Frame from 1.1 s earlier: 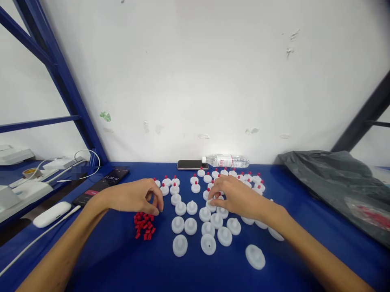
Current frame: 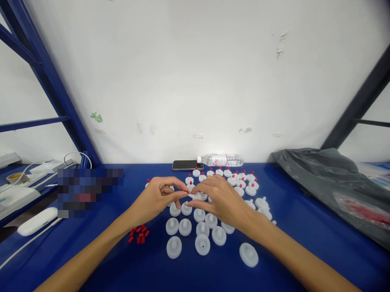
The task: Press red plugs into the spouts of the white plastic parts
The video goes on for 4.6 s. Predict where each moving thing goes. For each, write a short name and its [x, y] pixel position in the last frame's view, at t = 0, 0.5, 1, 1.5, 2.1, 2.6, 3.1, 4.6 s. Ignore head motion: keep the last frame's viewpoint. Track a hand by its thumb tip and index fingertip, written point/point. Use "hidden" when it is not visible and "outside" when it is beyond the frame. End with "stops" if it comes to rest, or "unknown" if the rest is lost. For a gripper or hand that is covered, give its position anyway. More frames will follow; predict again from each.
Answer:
white plastic spouted cap: [199, 196] [188, 199] [184, 201] [192, 190] [197, 196] [185, 197] stops
white plastic spouted cap: [186, 209] [186, 209] [186, 209] [186, 209] [186, 209] [186, 209] [186, 209] [190, 198]
small red plug: [187, 194] [188, 209] [186, 209] [191, 184] [188, 188] [185, 191] stops
left hand: [190, 193]/[189, 195] [194, 218]/[200, 193] [193, 222]/[194, 208] [181, 182]/[185, 181] [171, 190]/[166, 198] [168, 204]/[164, 208] [149, 240]/[153, 232] [185, 185]/[185, 189]
right hand: [188, 206]/[192, 195] [188, 203]/[187, 204] [189, 204]/[181, 203] [191, 191]/[189, 189] [197, 192]/[195, 195] [197, 191]/[190, 189] [186, 212]/[184, 217] [190, 203]/[186, 200]

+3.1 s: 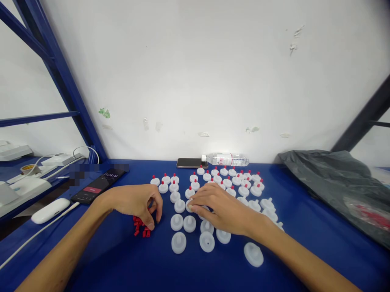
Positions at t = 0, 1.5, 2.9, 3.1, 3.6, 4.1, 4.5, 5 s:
white plastic spouted cap: [190, 206] [195, 195] [197, 193] [200, 198] [200, 200] [200, 200] hidden hidden
white plastic spouted cap: [204, 213] [204, 213] [204, 213] [204, 213] [202, 212] [201, 193] [202, 196] [201, 197]
small red plug: hidden [188, 183] [196, 188] [200, 193] [201, 194] hidden hidden hidden
small red plug: hidden hidden hidden hidden hidden [188, 184] [193, 196] [192, 197]
left hand: [155, 234]/[158, 227] [190, 182]/[190, 186] [182, 191]/[175, 197] [157, 225]/[159, 219] [155, 239]/[155, 238] [190, 185]/[189, 189] [197, 198]/[197, 198] [197, 201]/[197, 200]
right hand: [190, 209]/[189, 213] [195, 200]/[191, 197] [198, 190]/[196, 189] [199, 195]/[196, 195] [200, 214]/[203, 212] [198, 198]/[196, 194] stops

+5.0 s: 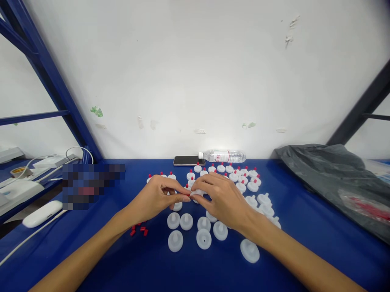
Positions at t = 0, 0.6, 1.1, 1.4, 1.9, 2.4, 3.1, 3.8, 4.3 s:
white plastic spouted cap: [197, 195] [196, 192] [185, 200] [185, 201] [187, 197] [187, 196] [187, 196] [192, 204] [190, 205]
small red plug: [188, 195] [189, 197] [186, 209] [187, 206] [189, 203] hidden hidden [192, 199] hidden
left hand: [193, 199]/[193, 198] [192, 202]/[190, 187] [192, 219]/[198, 205] [192, 220]/[197, 208] [195, 211]/[202, 193] [195, 204]/[202, 194] [194, 207]/[199, 192] [163, 198]/[158, 200] unknown
right hand: [193, 194]/[192, 192] [191, 195]/[191, 195] [192, 198]/[184, 205] [193, 197]/[187, 206] [192, 195]/[189, 202] [190, 198]/[188, 199] [192, 197]/[186, 201] [190, 202]/[189, 202] [186, 216]/[186, 209]

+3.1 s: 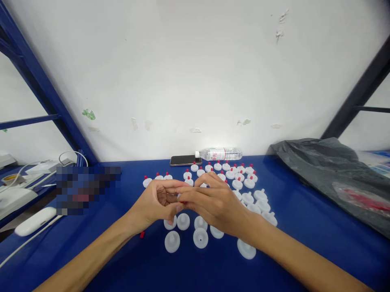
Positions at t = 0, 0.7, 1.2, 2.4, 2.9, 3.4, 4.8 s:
white plastic spouted cap: [181, 197] [188, 204] stops
white plastic spouted cap: [183, 221] [183, 221] [183, 221] [185, 203] [178, 208] [169, 224] [203, 201]
small red plug: hidden hidden hidden [177, 209] [178, 218] hidden [203, 195]
left hand: [188, 207]/[194, 191] [158, 199]/[154, 202] unknown
right hand: [186, 197]/[181, 201] [186, 202]/[185, 203] [182, 217]/[182, 209] [181, 206]/[179, 203] [179, 213]/[174, 215] [175, 230]/[166, 226] [204, 184]/[205, 187]

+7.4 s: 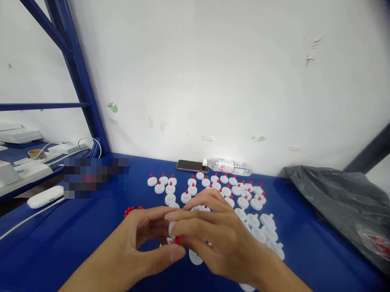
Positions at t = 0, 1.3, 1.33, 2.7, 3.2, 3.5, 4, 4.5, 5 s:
white plastic spouted cap: [168, 226] [168, 226] [168, 226] [170, 227] [164, 231] [178, 228] [184, 229] stops
white plastic spouted cap: [166, 250] [166, 250] [166, 250] [166, 250] [166, 250] [166, 250] [166, 247] [179, 225] [184, 223]
small red plug: hidden hidden hidden [171, 241] [168, 239] [181, 222] [182, 224] hidden hidden
small red plug: hidden hidden hidden hidden hidden hidden hidden [149, 218] [168, 222]
left hand: [184, 248]/[189, 219] [146, 216]/[151, 223] [148, 216]/[153, 223] [175, 242]/[174, 208] [173, 245]/[180, 224] [136, 214]/[141, 217] [135, 216]/[138, 224] [141, 217]/[146, 223] [159, 223]/[164, 229]
right hand: [180, 229]/[175, 236] [170, 246]/[160, 237] [170, 246]/[160, 236] [183, 243]/[181, 261] [178, 254]/[162, 256] [180, 223]/[175, 226] [168, 246]/[167, 245] [179, 226]/[174, 227] [183, 220]/[175, 219]

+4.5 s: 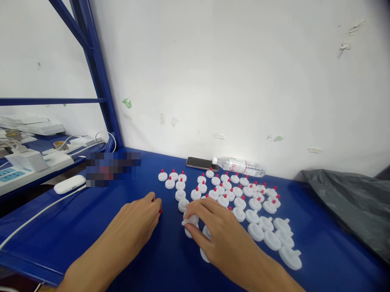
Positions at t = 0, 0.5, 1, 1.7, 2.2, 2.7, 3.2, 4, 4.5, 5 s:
white plastic spouted cap: [191, 221] [196, 219] [196, 209] [198, 212] [197, 222] [167, 194] [167, 201] hidden hidden hidden
white plastic spouted cap: [183, 205] [183, 205] [183, 205] [183, 205] [183, 205] [183, 205] [183, 205] [190, 203] [188, 205] [197, 205]
small red plug: [160, 211] [179, 217] [183, 210] hidden hidden [157, 198] [167, 194] hidden hidden hidden
left hand: [152, 210]/[157, 216] [170, 217]/[174, 223] [172, 210]/[177, 212] [175, 220]/[184, 232] [164, 232]/[182, 239] [158, 197]/[157, 208] [152, 196]/[157, 196] [178, 200]/[179, 204] [181, 201]/[184, 205] [181, 206]/[183, 220]
right hand: [190, 222]/[187, 222] [194, 216]/[187, 214] [190, 222]/[188, 207] [191, 228]/[198, 228] [191, 236]/[200, 246] [191, 211]/[187, 202] [183, 223]/[178, 206] [206, 212]/[186, 213] [199, 213]/[186, 216] [207, 212]/[193, 222]

